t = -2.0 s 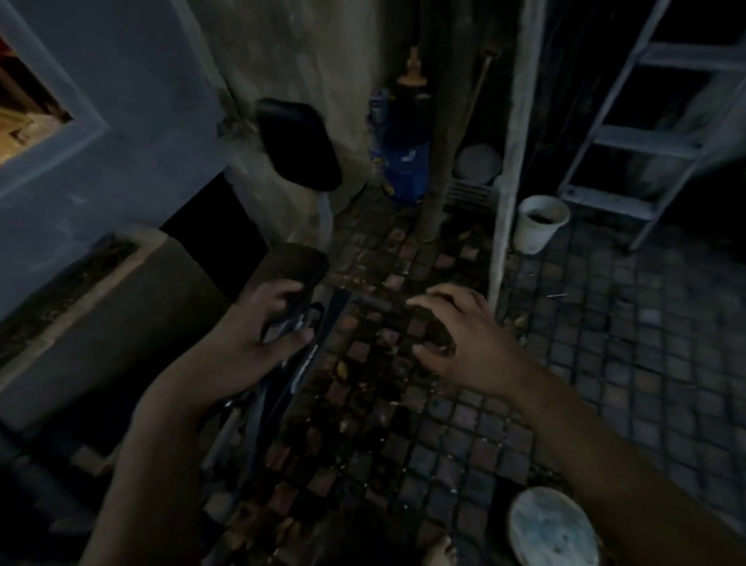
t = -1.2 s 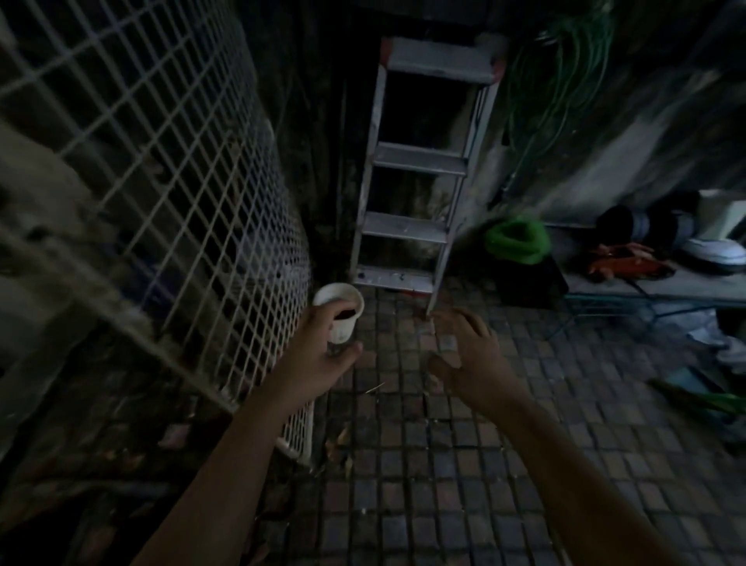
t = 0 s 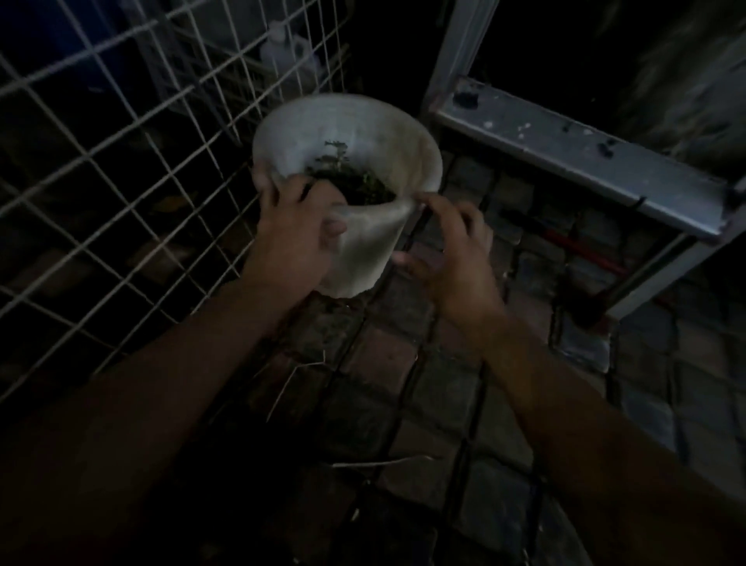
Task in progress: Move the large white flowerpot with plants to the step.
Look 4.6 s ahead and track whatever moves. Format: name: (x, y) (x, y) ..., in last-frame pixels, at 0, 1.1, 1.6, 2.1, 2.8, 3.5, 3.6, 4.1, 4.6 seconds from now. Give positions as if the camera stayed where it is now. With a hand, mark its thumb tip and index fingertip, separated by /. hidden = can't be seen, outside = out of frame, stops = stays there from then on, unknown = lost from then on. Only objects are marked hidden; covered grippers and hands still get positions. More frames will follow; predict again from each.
white ribbed flowerpot with small plants: (347, 193) (344, 235) (351, 253) (360, 250) (352, 240) (329, 80) (321, 38) outside hidden
left hand: (328, 232)/(325, 214) (351, 320)/(291, 247) (379, 342)/(301, 254) (394, 352)/(303, 277) (379, 344)/(302, 283) (367, 209)/(231, 126) (356, 174)/(207, 75) (344, 25)/outside unknown
right hand: (393, 253)/(414, 201) (292, 284)/(297, 260) (411, 212)/(401, 203) (394, 331)/(439, 271) (374, 331)/(411, 270) (396, 175)/(442, 119) (394, 143)/(444, 79) (406, 10)/outside unknown

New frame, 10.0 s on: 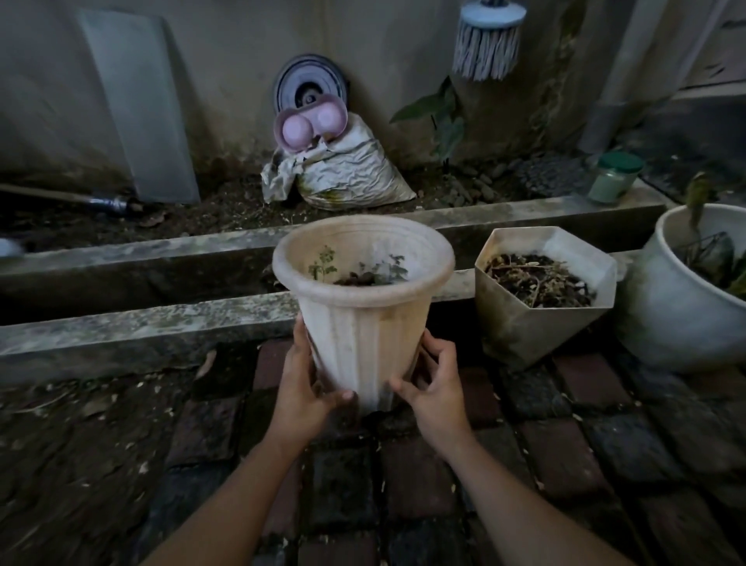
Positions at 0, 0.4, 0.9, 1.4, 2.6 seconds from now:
white ribbed flowerpot with small plants: (364, 309) (354, 310) (346, 318) (350, 308) (339, 308)
left hand: (365, 385)/(305, 309) (335, 394)/(290, 313) (242, 285)/(230, 265) (273, 280)/(262, 240) (289, 297)/(287, 279)
right hand: (387, 382)/(418, 339) (376, 383)/(401, 353) (445, 271)/(434, 257) (404, 278)/(434, 240) (370, 301)/(371, 311)

